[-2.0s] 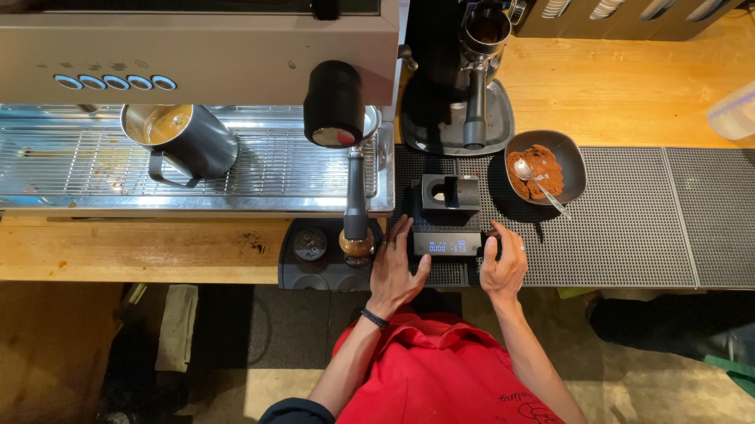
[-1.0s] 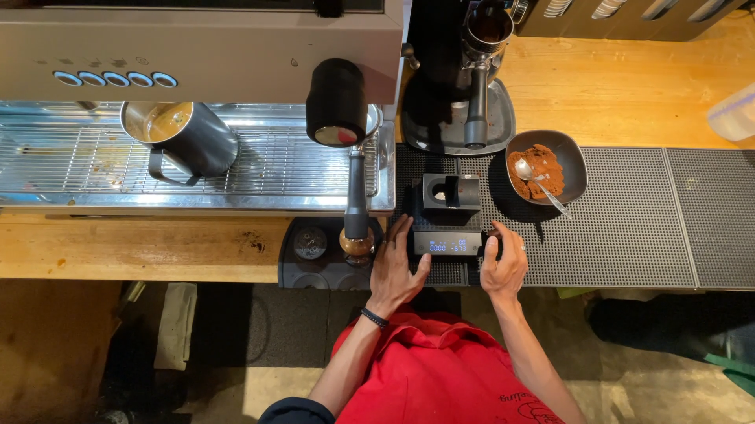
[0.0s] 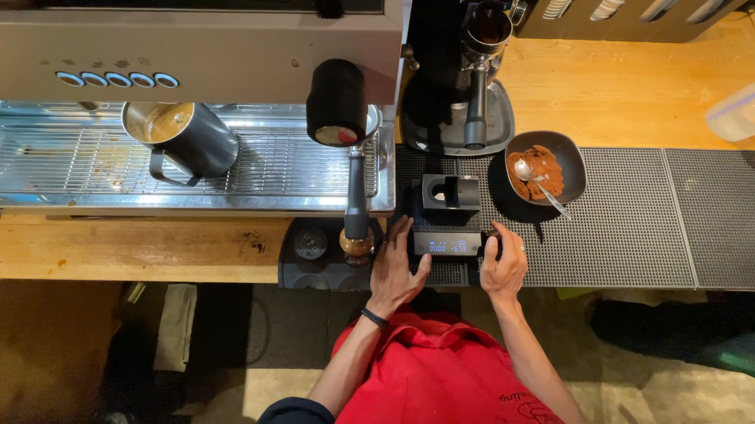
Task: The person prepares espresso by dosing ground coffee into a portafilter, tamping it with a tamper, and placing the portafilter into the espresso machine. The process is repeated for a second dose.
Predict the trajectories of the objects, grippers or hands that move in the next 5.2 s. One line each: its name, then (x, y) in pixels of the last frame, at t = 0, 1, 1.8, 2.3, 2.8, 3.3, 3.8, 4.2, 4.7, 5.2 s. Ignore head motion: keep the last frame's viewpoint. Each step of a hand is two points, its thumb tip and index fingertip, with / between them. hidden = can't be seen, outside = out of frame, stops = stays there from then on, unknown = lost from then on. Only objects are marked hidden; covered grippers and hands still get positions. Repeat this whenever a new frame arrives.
left hand: (430, 258)/(413, 219) (428, 257)/(413, 220) (428, 256)/(412, 219) (427, 255)/(412, 219) (427, 258)/(414, 222) (429, 264)/(417, 225) (457, 234)/(460, 213) (463, 197)/(467, 180) (461, 187)/(461, 171) (457, 179)/(457, 164)
right hand: (494, 237)/(492, 225) (496, 236)/(493, 225) (497, 236)/(492, 224) (497, 236)/(493, 225) (495, 236)/(493, 225) (496, 234)/(492, 222) (500, 209)/(500, 196) (493, 164)/(506, 141) (471, 122)/(509, 93) (482, 113)/(501, 73)

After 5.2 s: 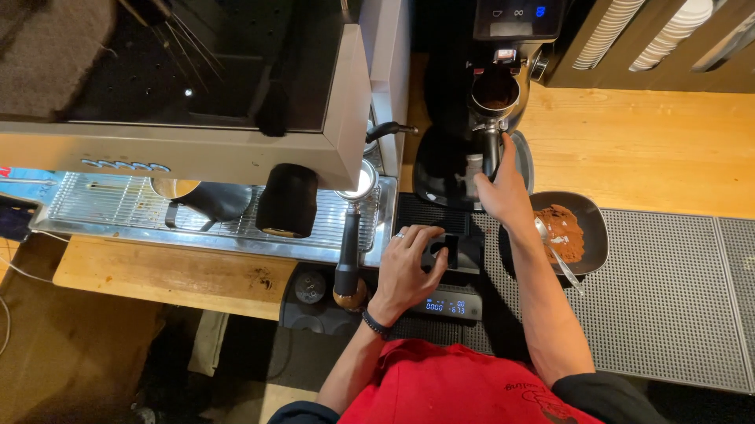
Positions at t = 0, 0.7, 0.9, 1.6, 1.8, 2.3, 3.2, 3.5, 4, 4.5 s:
black-handled portafilter: (492, 130) (497, 130) (498, 160) (484, 242) (470, 252) (476, 254) stops
metal dosing ring: (495, 91) (494, 93) (492, 127) (458, 228) (443, 244) stops
metal spoon: (554, 253) (554, 253) (554, 253) (554, 253) (554, 253) (554, 253) (561, 251) (574, 232) (596, 236) (605, 260)
left hand: (445, 248)/(445, 233) (446, 253)/(441, 233) (442, 252)/(439, 232) (433, 267)/(421, 244) (419, 264)/(411, 245) (430, 262)/(431, 249) (507, 291)/(514, 278) (504, 291)/(512, 276) (500, 289)/(504, 274) (505, 293)/(508, 279)
right hand: (483, 177)/(507, 137) (492, 164)/(511, 161) (496, 192)/(510, 186) (503, 263)/(502, 247) (495, 271)/(496, 257) (499, 260)/(509, 243) (582, 270)/(580, 288) (600, 241)/(597, 233) (614, 243)/(608, 239) (616, 254)/(613, 257)

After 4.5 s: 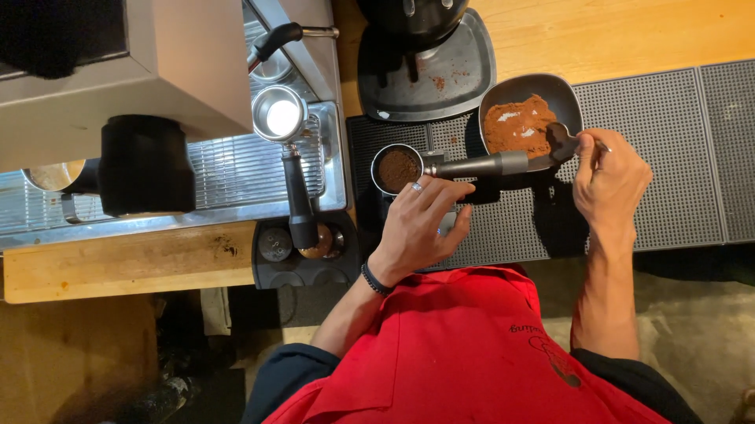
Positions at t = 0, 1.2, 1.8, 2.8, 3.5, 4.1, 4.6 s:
metal spoon: (578, 143) (500, 123) (451, 179) (448, 136) (544, 115) (565, 142) (536, 144)
left hand: (469, 206)/(470, 191) (385, 195)/(378, 178) (374, 196)/(369, 176) (374, 194)/(366, 174) (421, 187)/(415, 168) (461, 189)/(459, 169) (434, 194)/(429, 174)
right hand: (589, 133)/(585, 138) (540, 95)/(517, 112) (448, 188)/(439, 177) (464, 113)/(448, 130) (590, 94)/(565, 109) (587, 144)/(574, 140) (561, 171)/(570, 159)

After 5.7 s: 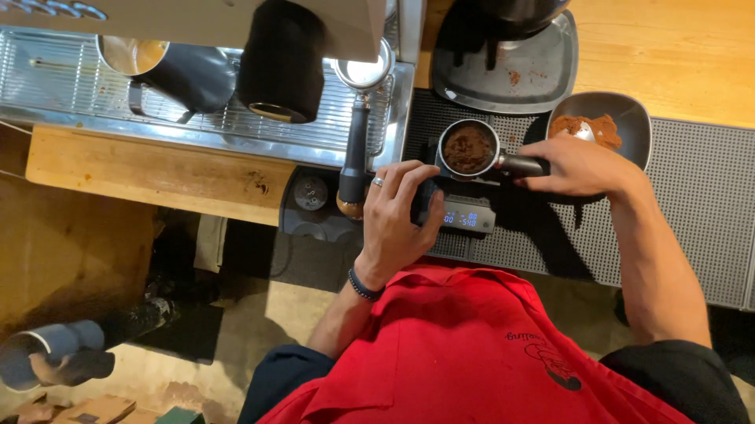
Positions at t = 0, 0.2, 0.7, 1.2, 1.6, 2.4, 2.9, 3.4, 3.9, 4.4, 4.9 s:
black-handled portafilter: (497, 160) (496, 162) (342, 246) (310, 254) (314, 256) (307, 258) (300, 263) (307, 258) stops
metal dosing ring: (468, 148) (467, 141) (312, 213) (296, 232) (305, 234) (271, 247) (261, 253) (271, 245) (271, 246) (259, 255) (245, 197)
left hand: (439, 191)/(437, 172) (415, 201)/(414, 185) (294, 287)/(314, 276) (298, 273)/(312, 281) (301, 260)/(318, 276) (296, 267)/(307, 283) (287, 268)/(298, 285) (296, 265)/(307, 280) stops
right hand: (520, 184)/(527, 180) (506, 190)/(519, 184) (330, 286)/(329, 277) (305, 294)/(308, 284) (280, 304)/(291, 301) (270, 257)/(297, 222) (261, 263)/(287, 227) (271, 255)/(296, 221) (271, 255)/(296, 222) (261, 271)/(280, 229) (242, 211)/(250, 175)

